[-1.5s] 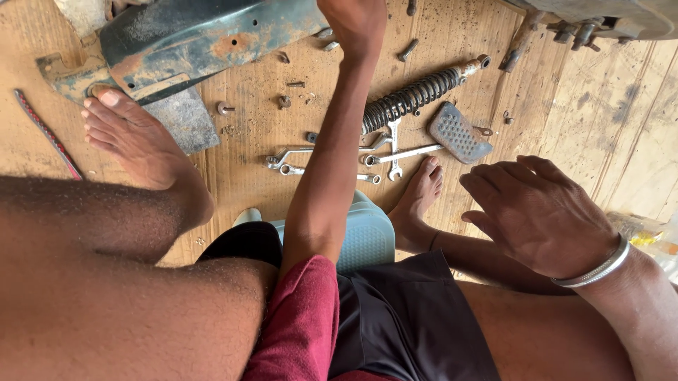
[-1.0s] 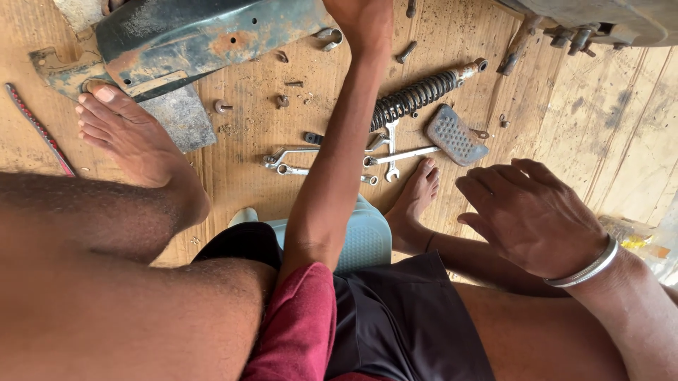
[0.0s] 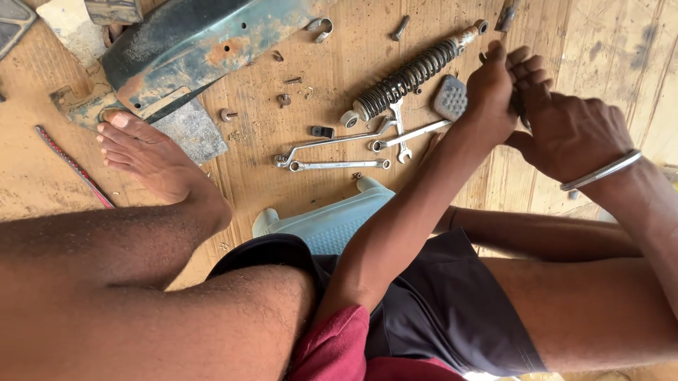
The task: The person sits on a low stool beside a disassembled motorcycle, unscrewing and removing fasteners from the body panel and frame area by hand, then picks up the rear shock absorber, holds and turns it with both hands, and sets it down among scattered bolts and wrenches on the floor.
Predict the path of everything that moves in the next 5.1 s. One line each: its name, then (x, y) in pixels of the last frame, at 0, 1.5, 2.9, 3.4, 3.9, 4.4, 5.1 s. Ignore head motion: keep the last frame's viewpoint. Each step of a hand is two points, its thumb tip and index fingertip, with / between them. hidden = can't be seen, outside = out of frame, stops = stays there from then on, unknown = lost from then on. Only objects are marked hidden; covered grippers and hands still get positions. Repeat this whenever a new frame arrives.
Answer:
rear shock absorber with coil spring: (413, 74) (557, 96) (612, 116) (604, 115) (604, 112) (578, 115) (583, 91)
flat dark metal spanner: (517, 104) outside hidden outside outside outside (616, 124)
left hand: (491, 44)/(526, 58) (474, 147)/(478, 122) (514, 134)/(525, 101) (511, 139)/(522, 98) (511, 144)/(520, 106) (500, 129)/(516, 96) (524, 119)/(535, 81)
right hand: (503, 139)/(535, 107) outside outside outside/(656, 216) outside (666, 215)/(638, 204) (609, 176)/(589, 185)

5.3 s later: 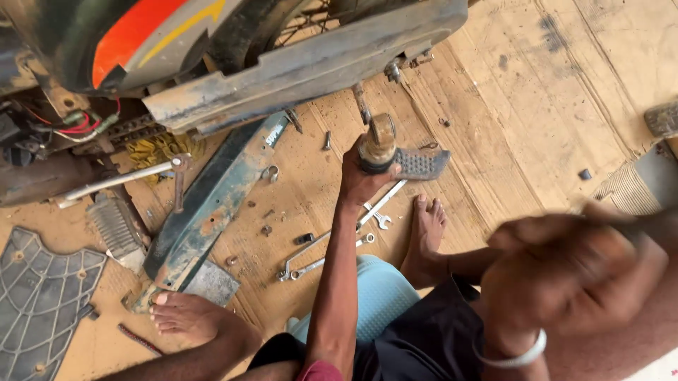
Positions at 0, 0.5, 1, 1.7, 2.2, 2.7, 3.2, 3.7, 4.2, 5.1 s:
rear shock absorber with coil spring: (376, 155) (380, 154) (375, 156) (381, 138) (381, 135) (363, 139) (363, 141) (370, 147) (360, 141) (361, 153)
flat dark metal spanner: (646, 222) (623, 255) (421, 172) (397, 160) (454, 183) (414, 128) (466, 143) (463, 166) (500, 201) (385, 165)
left hand: (400, 165)/(388, 142) (408, 171)/(390, 140) (408, 171)/(385, 136) (381, 163)/(368, 145) (375, 159)/(364, 142) (362, 162)/(349, 145) (353, 164)/(344, 146) (359, 166)/(349, 149) (356, 166)/(346, 148) (351, 189)/(348, 165)
right hand: (578, 221)/(543, 206) (513, 214)/(477, 211) (430, 212)/(423, 213) (410, 197)/(418, 198) (445, 200)/(445, 195) (430, 167)/(414, 170) (451, 194)/(430, 193) (446, 195)/(441, 187) (431, 182)/(426, 181) (437, 130)/(409, 128)

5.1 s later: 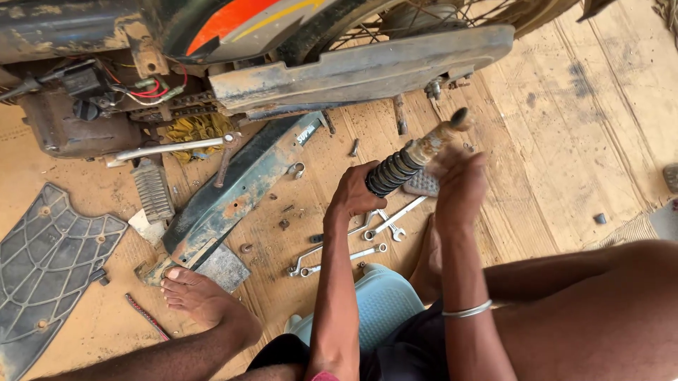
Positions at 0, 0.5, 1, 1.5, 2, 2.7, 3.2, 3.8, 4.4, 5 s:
rear shock absorber with coil spring: (396, 169) (457, 206) (465, 198) (469, 194) (494, 204) (516, 188) (499, 175) (492, 167) (492, 166) (500, 184)
flat dark metal spanner: (424, 182) (381, 164) stops
left hand: (381, 202)/(382, 179) (436, 233)/(437, 209) (449, 210)/(441, 193) (452, 209)/(448, 191) (456, 239)/(463, 218) (507, 238)/(509, 220) (487, 197)/(475, 182) (472, 183)/(462, 173) (473, 178)/(464, 163) (482, 195)/(489, 164)
right hand: (479, 157)/(448, 152) (558, 147)/(540, 176) (573, 140)/(550, 171) (597, 132)/(569, 168) (670, 145)/(629, 188) (637, 43)/(630, 101) (616, 37)/(602, 77) (657, 60)/(613, 100) outside/(635, 138) outside

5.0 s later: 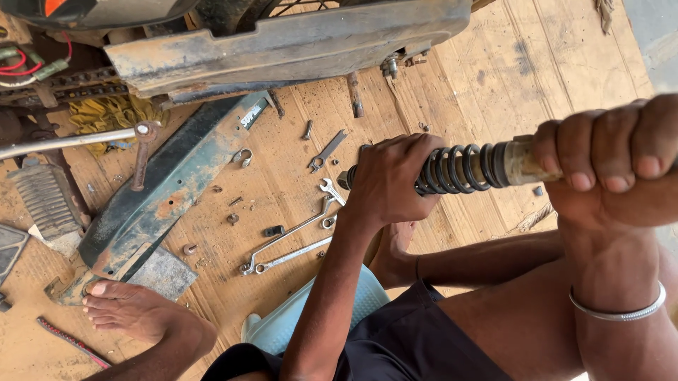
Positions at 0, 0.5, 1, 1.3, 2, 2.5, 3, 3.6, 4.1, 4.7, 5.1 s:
rear shock absorber with coil spring: (453, 169) (444, 162) (441, 194) (452, 204) (459, 194) (467, 199) (476, 209) (476, 194) (468, 187) (461, 194) (446, 198)
left hand: (435, 182)/(441, 148) (424, 158)/(429, 136) (437, 206)/(453, 175) (446, 220)/(459, 190) (453, 210)/(456, 173) (455, 223)/(453, 180) (484, 224)/(465, 196) (473, 220)/(467, 185) (495, 215)/(474, 163) (480, 228)/(467, 203) (477, 233)/(459, 212)
right hand: outside/(648, 166) outside/(653, 174) (653, 265)/(657, 258) (663, 239)/outside outside outside outside outside/(638, 151) (600, 78)/(553, 151) (559, 139)/(535, 187) (567, 122)/(512, 188)

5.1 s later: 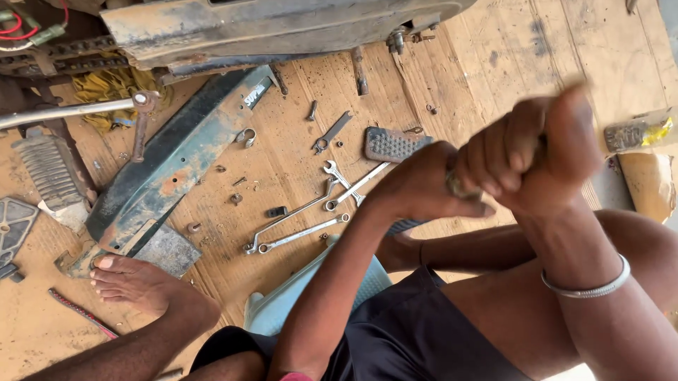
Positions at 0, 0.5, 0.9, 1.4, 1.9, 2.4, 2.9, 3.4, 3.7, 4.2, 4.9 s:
rear shock absorber with coil spring: (453, 184) (459, 180) (443, 192) (411, 170) (341, 171) (323, 186) (319, 183) (309, 179) (304, 181) stops
left hand: (484, 221)/(464, 200) (486, 189)/(476, 182) (485, 174)/(464, 175) (454, 156)/(433, 150) (377, 155)/(364, 154) (319, 131)/(339, 153) (297, 122)/(340, 135) (290, 126)/(314, 134) (285, 127)/(303, 133) (296, 131)/(297, 134) (294, 137)/(286, 139)
right hand: (591, 102)/(526, 173) (559, 56)/(536, 149) (572, 66)/(528, 161) (528, 70)/(487, 139) (470, 75)/(457, 92) (423, 153)/(458, 131) (419, 167)/(450, 139) (419, 178)/(442, 142) (416, 176)/(434, 142) (413, 165)/(422, 136) (381, 189)/(383, 184)

